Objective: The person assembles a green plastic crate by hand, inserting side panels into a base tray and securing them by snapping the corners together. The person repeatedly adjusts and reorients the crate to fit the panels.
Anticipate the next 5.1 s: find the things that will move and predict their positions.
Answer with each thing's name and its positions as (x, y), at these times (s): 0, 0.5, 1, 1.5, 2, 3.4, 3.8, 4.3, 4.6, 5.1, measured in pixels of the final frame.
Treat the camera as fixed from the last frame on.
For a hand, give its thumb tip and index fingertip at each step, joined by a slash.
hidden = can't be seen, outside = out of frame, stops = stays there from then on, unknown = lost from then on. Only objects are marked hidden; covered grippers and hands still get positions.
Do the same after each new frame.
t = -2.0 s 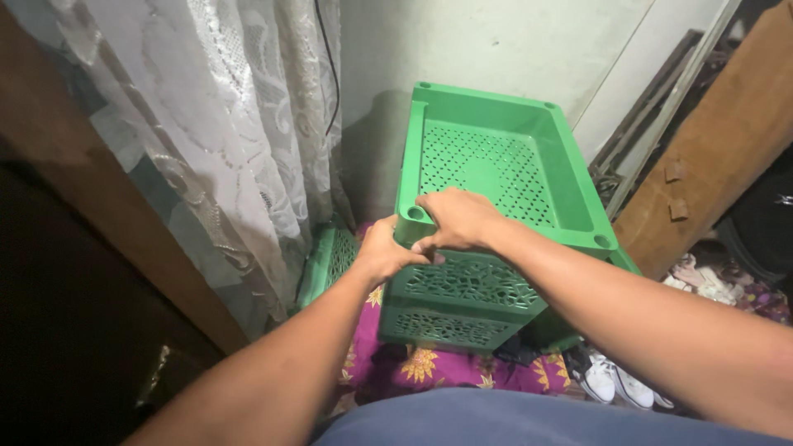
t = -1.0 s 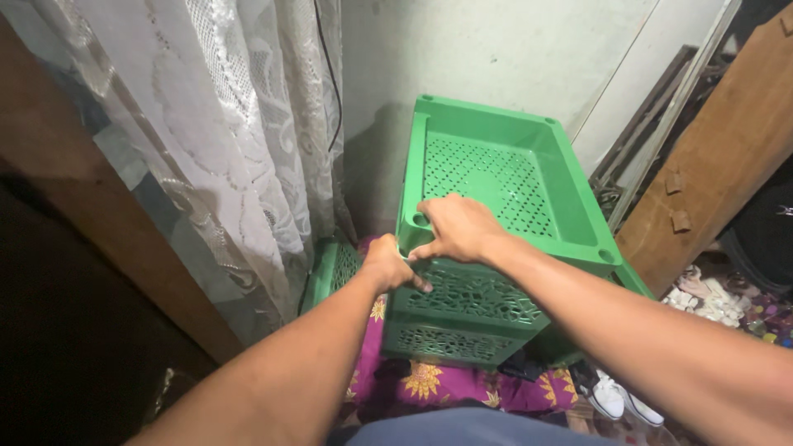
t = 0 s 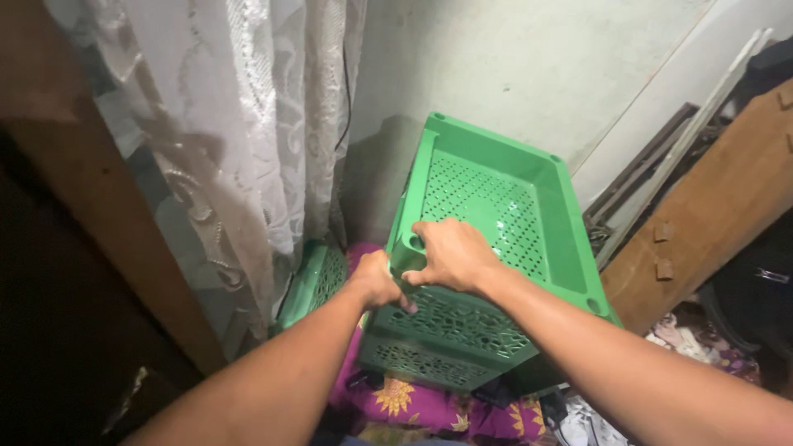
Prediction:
green perforated plastic tray: (489, 217) (490, 214) (487, 216) (488, 212) (488, 205) (494, 202) (496, 204) (496, 206) (500, 206) (506, 198)
left hand: (411, 307)/(403, 274) (412, 308)/(403, 275) (412, 307)/(405, 274) (412, 308)/(402, 275) (411, 306)/(402, 277) (415, 307)/(404, 279) (413, 310)/(405, 279) (416, 268)/(411, 250) (417, 261)/(412, 248) (426, 269)/(411, 262)
right hand: (408, 273)/(419, 228) (408, 285)/(417, 243) (407, 278)/(415, 239) (409, 277)/(422, 239) (412, 273)/(421, 234) (414, 270)/(418, 219) (416, 269)/(419, 218) (413, 263)/(428, 223) (410, 264)/(418, 211) (426, 249)/(443, 202)

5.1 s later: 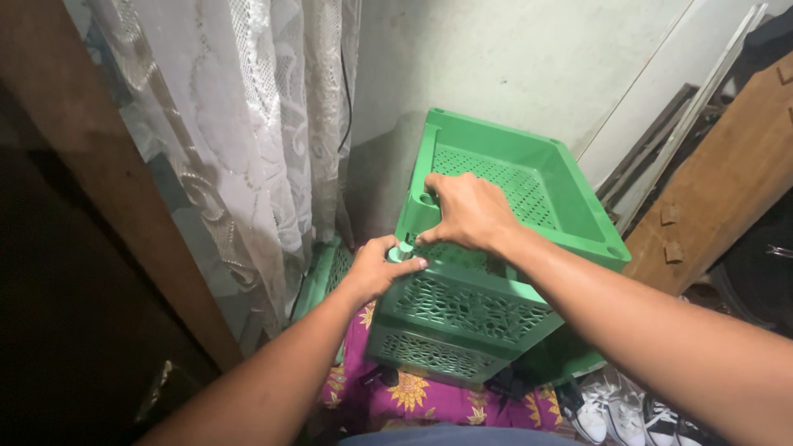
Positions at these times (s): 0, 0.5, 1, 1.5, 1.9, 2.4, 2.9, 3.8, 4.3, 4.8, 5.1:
green perforated plastic tray: (498, 188) (488, 195) (493, 199) (491, 209) (490, 205) (487, 191) (463, 192) (488, 180) (531, 190) (519, 205) (518, 216)
green plastic rack with lattice sides: (452, 317) (448, 319) (455, 318) (457, 325) (460, 324) (460, 303) (456, 304) (511, 284) (503, 302) (471, 298) (468, 300)
left hand: (424, 264)/(410, 258) (421, 267)/(415, 241) (423, 266)/(409, 233) (419, 267)/(401, 265) (409, 262)/(386, 249) (467, 271)/(405, 271) (472, 260)/(398, 281) (456, 235)/(411, 220) (447, 203)/(445, 193) (421, 198)/(417, 212) (428, 205)/(417, 214)
right hand: (422, 243)/(437, 196) (451, 233)/(467, 222) (612, 265)/(579, 276) (595, 260)/(569, 271) (600, 240)/(586, 247) (549, 193)/(548, 195) (546, 179)/(533, 173) (584, 198)/(569, 190) (626, 281)/(621, 276) (585, 327)/(597, 318) (565, 339)/(580, 321)

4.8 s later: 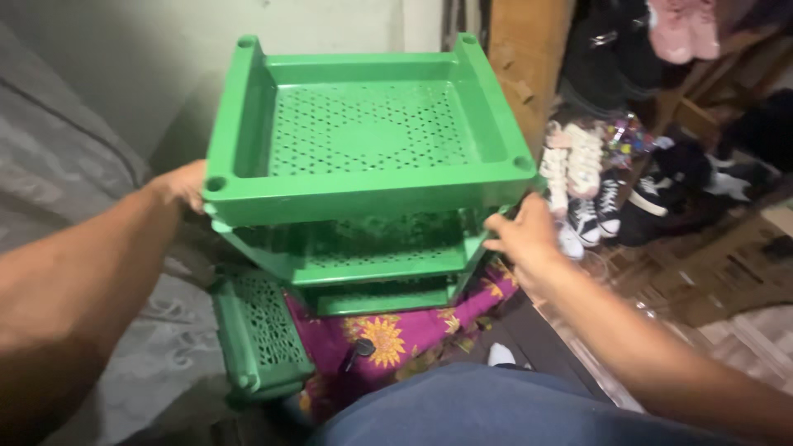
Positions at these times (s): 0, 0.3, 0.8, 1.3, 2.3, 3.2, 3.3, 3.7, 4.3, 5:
green perforated plastic tray: (365, 130) (373, 141) (377, 139) (381, 153) (379, 148) (378, 155) (379, 144) (368, 142) (369, 145) (372, 151)
green plastic rack with lattice sides: (375, 254) (374, 257) (379, 256) (400, 267) (390, 263) (373, 252) (374, 242) (365, 240) (376, 251) (371, 249)
left hand: (263, 178)/(272, 193) (279, 177)/(276, 191) (276, 171)/(272, 184) (140, 167)/(148, 182) (447, 240)/(442, 238) (462, 229)/(440, 210) (458, 229)/(437, 216) (452, 226)/(433, 212) (471, 217)/(458, 216) (470, 221)/(448, 218)
right hand: (487, 222)/(493, 204) (474, 250)/(479, 222) (472, 244)/(487, 196) (488, 249)/(505, 160) (439, 248)/(440, 205) (433, 239)/(440, 192) (431, 236)/(440, 190) (440, 240)/(440, 191) (450, 238)/(438, 187) (466, 245)/(449, 195)

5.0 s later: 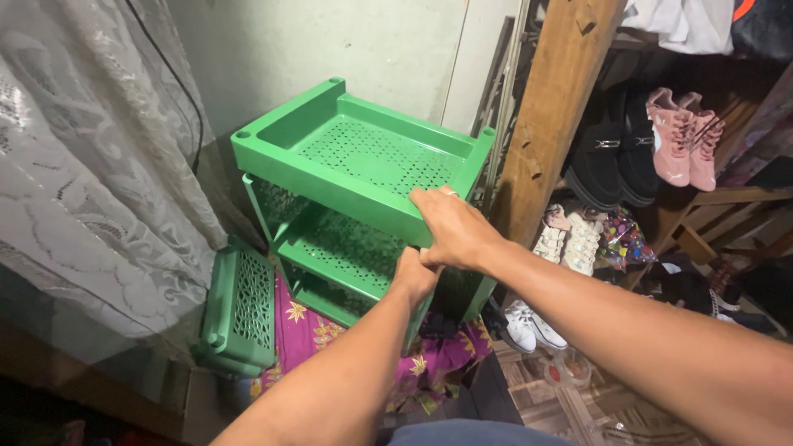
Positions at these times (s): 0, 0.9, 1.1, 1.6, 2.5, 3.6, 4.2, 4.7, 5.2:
green perforated plastic tray: (368, 156) (368, 153) (368, 145) (363, 144) (368, 149) (370, 143) (374, 146) (385, 163) (378, 159)
left hand: (446, 256)/(429, 251) (445, 251)/(431, 241) (443, 251)/(433, 246) (439, 257)/(435, 252) (444, 257)/(434, 244) (450, 250)/(439, 238) (447, 253)/(435, 252) (447, 254)/(438, 237) (444, 257)/(433, 239)
right hand: (424, 259)/(421, 211) (422, 249)/(419, 203) (416, 247)/(418, 202) (421, 245)/(419, 206) (418, 253)/(418, 200) (438, 209)/(433, 220) (429, 199)/(436, 210) (441, 198)/(441, 207) (441, 200)/(441, 210)

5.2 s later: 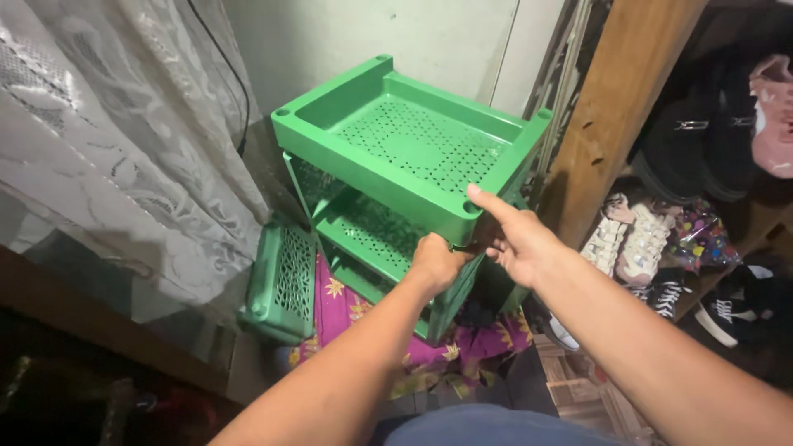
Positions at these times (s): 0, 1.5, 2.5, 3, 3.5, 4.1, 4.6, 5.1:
left hand: (476, 249)/(466, 229) (468, 235)/(458, 239) (466, 244)/(470, 251) (467, 254)/(464, 255) (473, 252)/(468, 244) (471, 254)/(466, 250) (477, 257)/(471, 252) (454, 211)/(430, 218)
right hand: (474, 189)/(475, 199) (440, 231)/(454, 182) (440, 234)/(456, 190) (439, 242)/(456, 196) (440, 243)/(455, 198) (439, 245)/(455, 197) (441, 248)/(460, 214) (571, 155)/(566, 172)

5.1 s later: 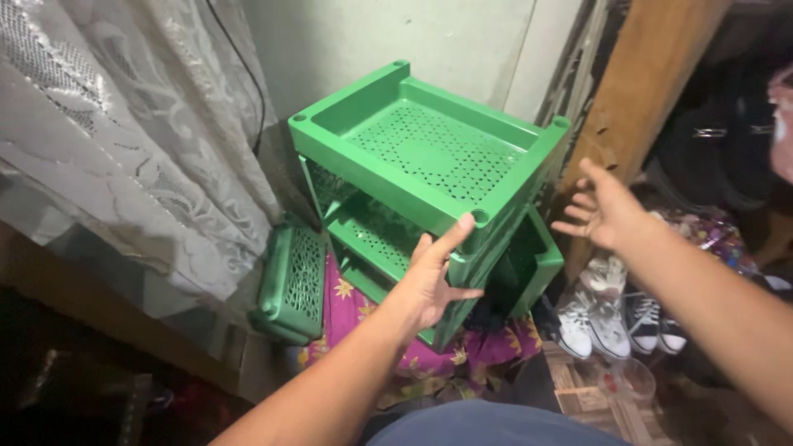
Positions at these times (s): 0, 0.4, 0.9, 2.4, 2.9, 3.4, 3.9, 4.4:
green perforated plastic tray: (425, 151) (433, 162) (422, 142) (378, 145) (378, 138) (378, 144) (383, 139) (390, 135)
green plastic rack with lattice sides: (396, 250) (450, 267) (469, 262) (373, 267) (378, 264) (380, 269) (378, 265) (382, 263)
left hand: (467, 224)/(442, 228) (442, 212)/(447, 231) (386, 189)/(400, 199) (461, 238)/(452, 202) (458, 225)/(460, 194) (460, 235)/(459, 195) (462, 234)/(465, 190) (450, 229)/(455, 188)
right hand: (584, 167)/(578, 183) (548, 186)/(535, 178) (520, 207)/(508, 189) (477, 188)/(460, 206) (475, 176)/(459, 194) (473, 182)/(462, 204) (479, 177)/(464, 195) (458, 180)/(438, 203)

